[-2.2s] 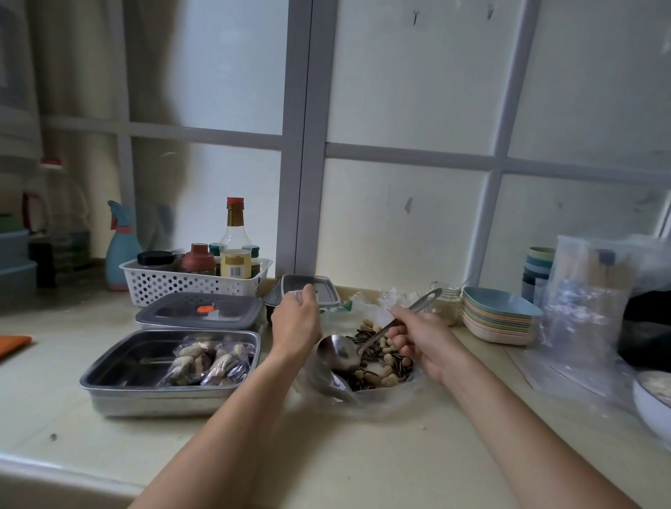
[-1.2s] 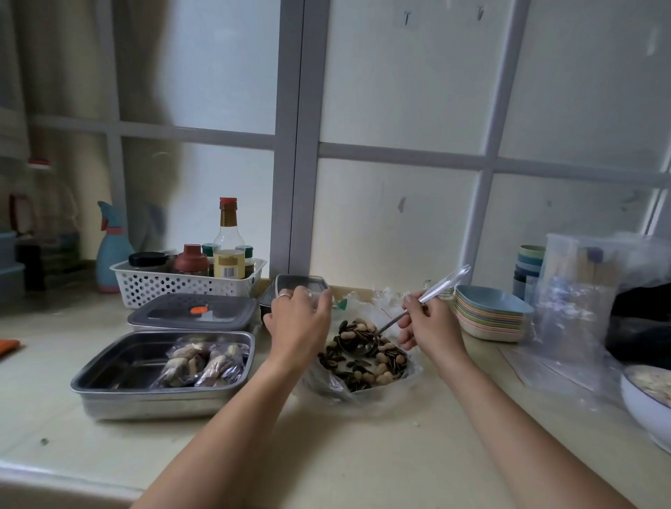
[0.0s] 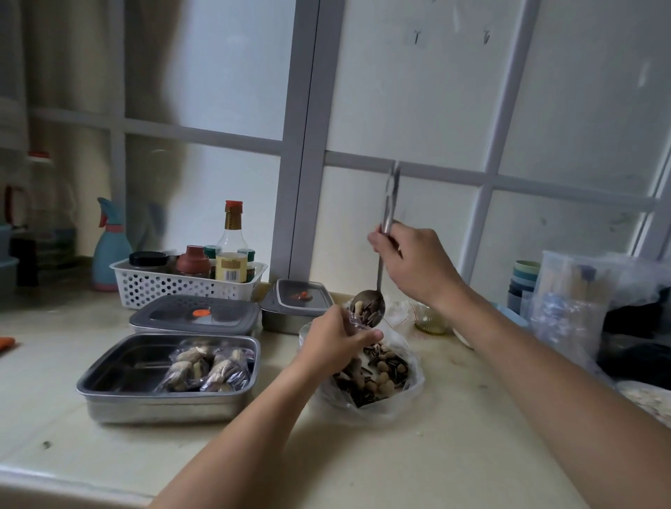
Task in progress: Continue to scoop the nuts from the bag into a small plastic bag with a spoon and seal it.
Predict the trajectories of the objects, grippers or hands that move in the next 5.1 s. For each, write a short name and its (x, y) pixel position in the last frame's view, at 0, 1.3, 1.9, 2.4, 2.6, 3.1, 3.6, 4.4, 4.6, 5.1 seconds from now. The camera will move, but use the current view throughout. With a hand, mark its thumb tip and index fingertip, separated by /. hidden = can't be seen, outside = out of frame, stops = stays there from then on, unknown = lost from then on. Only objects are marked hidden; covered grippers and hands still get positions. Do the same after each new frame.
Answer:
long-handled metal spoon: (382, 262) (399, 330) (411, 334) (424, 319) (421, 297) (381, 285) (403, 328) (386, 336) (381, 348) (389, 352)
small clear zip bag: (356, 331) (336, 326) (349, 335) (350, 334) (348, 334) (344, 330) (344, 324) (346, 324) stops
left hand: (382, 332)/(353, 328) (348, 313)/(329, 314) (362, 336)/(341, 322) (359, 339)/(343, 326) (364, 337)/(343, 326) (363, 334)/(342, 327) (368, 318)/(338, 314) (371, 329)/(340, 317) (371, 331)/(343, 317) (374, 334)/(344, 318)
right hand: (374, 231)/(379, 248) (410, 298)/(409, 319) (417, 304)/(415, 321) (444, 291)/(434, 310) (435, 267)/(427, 285) (379, 269)/(375, 271) (421, 300)/(413, 320) (399, 328)/(392, 346) (391, 323)/(389, 339) (361, 318)/(364, 330)

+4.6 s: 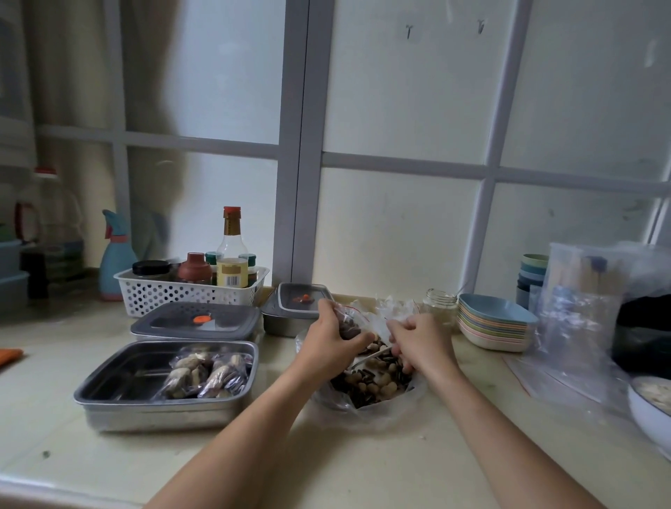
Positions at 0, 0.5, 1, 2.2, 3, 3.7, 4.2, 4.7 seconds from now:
small clear zip bag: (348, 325) (350, 326) (351, 327) (356, 339) stops
left hand: (371, 332)/(342, 319) (374, 335)/(343, 319) (364, 308)/(359, 303) (361, 310)/(363, 315) (352, 301)/(361, 312) (351, 307)/(357, 314) stops
right hand: (392, 323)/(390, 340) (360, 319)/(363, 331) (364, 294)/(360, 305) (369, 307)/(365, 313) (366, 309)/(364, 312) (373, 305)/(372, 313) stops

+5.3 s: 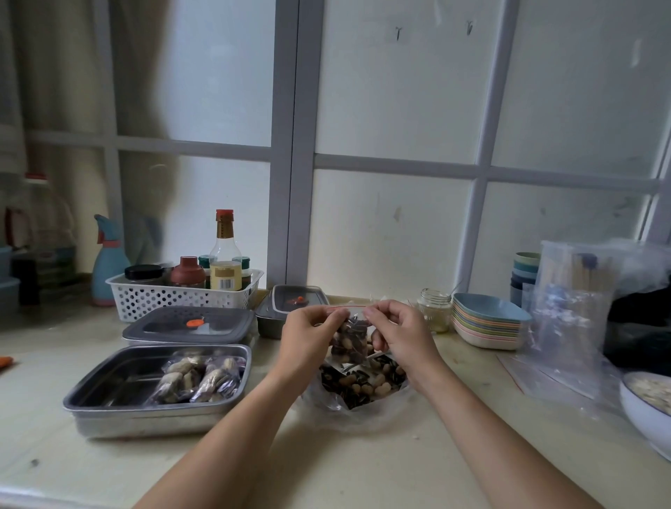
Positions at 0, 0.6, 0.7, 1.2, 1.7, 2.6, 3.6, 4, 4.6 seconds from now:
left hand: (346, 308)/(352, 317) (347, 310)/(353, 318) (349, 310)/(355, 318) (350, 311)/(353, 319) (352, 312)/(353, 320) (353, 321)/(353, 323) (342, 313)/(343, 317) (340, 310)/(339, 312) (347, 316)/(348, 318)
right hand: (367, 307)/(365, 317) (366, 309)/(363, 318) (362, 310)/(361, 318) (363, 309)/(362, 318) (356, 314)/(358, 325) (355, 321)/(355, 325) (360, 315)/(359, 319) (365, 313)/(364, 319) (351, 320)/(355, 324)

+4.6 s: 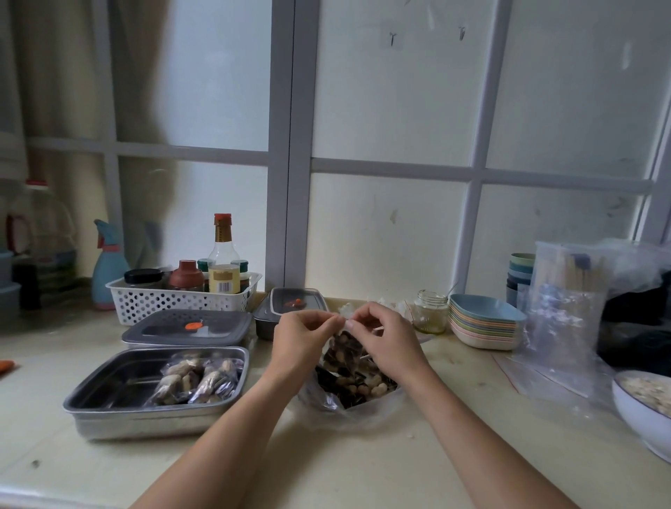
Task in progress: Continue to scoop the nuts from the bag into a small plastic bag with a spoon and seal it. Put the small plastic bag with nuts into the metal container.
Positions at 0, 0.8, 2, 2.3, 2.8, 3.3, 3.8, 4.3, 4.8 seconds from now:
small clear zip bag: (344, 349) (341, 345) (349, 354) (351, 348) (352, 330) (354, 331) (263, 320) (136, 387) (146, 390)
left hand: (343, 318)/(344, 320) (340, 316)/(342, 322) (346, 325)/(347, 330) (346, 319)/(341, 318) (357, 337)/(343, 307) (355, 334)/(342, 319) (270, 313)/(265, 315) (161, 365)/(144, 368) (151, 370)/(147, 375)
right hand: (347, 321)/(351, 325) (351, 319)/(349, 324) (351, 325)/(351, 329) (360, 320)/(352, 320) (369, 320)/(349, 311) (344, 351)/(345, 318) (311, 336)/(312, 310) (314, 344)/(302, 350) (318, 346)/(305, 352)

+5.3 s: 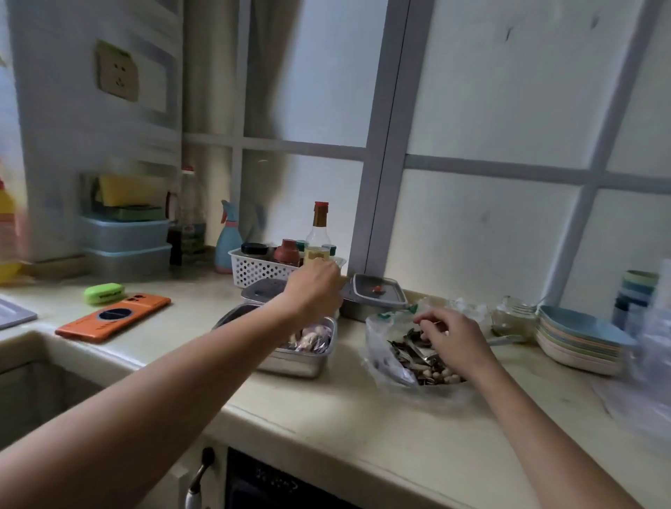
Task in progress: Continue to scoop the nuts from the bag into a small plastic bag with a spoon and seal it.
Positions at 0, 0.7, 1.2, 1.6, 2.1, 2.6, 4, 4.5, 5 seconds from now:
small clear zip bag: hidden hidden (463, 306) (431, 315) (420, 304) stops
left hand: (328, 285)/(327, 293) (402, 317)/(404, 319) (417, 307)/(420, 297) (448, 338)/(445, 292) (426, 317)/(418, 283) (425, 316)/(415, 284) (423, 317)/(413, 289) (424, 318)/(413, 296) (438, 320)/(416, 294)
right hand: (424, 321)/(414, 321) (451, 309)/(452, 319) (479, 305)/(476, 298) (428, 301)/(439, 302) (427, 292)/(427, 297) (430, 306)/(431, 306) (425, 308)/(423, 305) (421, 312)/(425, 305) (425, 304)/(424, 309)

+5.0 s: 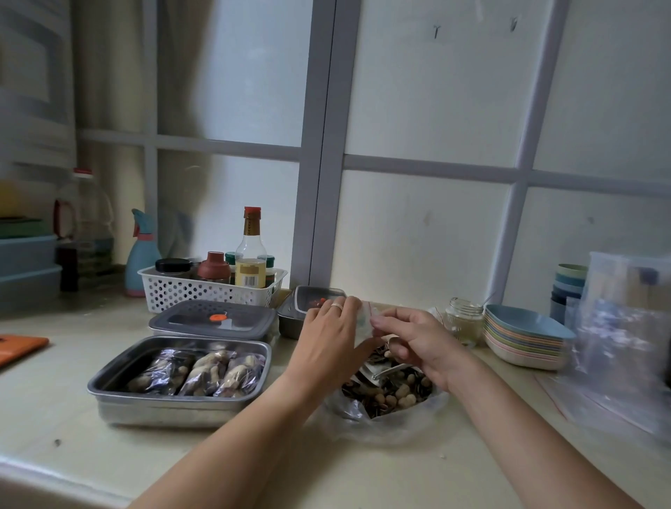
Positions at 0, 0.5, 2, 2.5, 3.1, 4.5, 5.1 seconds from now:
long-handled metal spoon: (405, 365) (405, 365) (405, 365) (405, 365) (405, 365) (404, 345) (437, 338)
small clear zip bag: (366, 320) (366, 320) (354, 322) (352, 329) (359, 334) (340, 328) (339, 314)
left hand: (386, 335)/(360, 306) (380, 337)/(358, 312) (376, 338)/(346, 318) (381, 347)/(356, 324) (379, 333)/(359, 334) (355, 327)/(334, 346) (356, 308)/(344, 323)
right hand: (371, 318)/(370, 322) (378, 303)/(370, 316) (360, 327)/(365, 333) (364, 327)/(347, 325) (379, 310)/(357, 322) (412, 323)/(411, 327) (443, 315)/(443, 323)

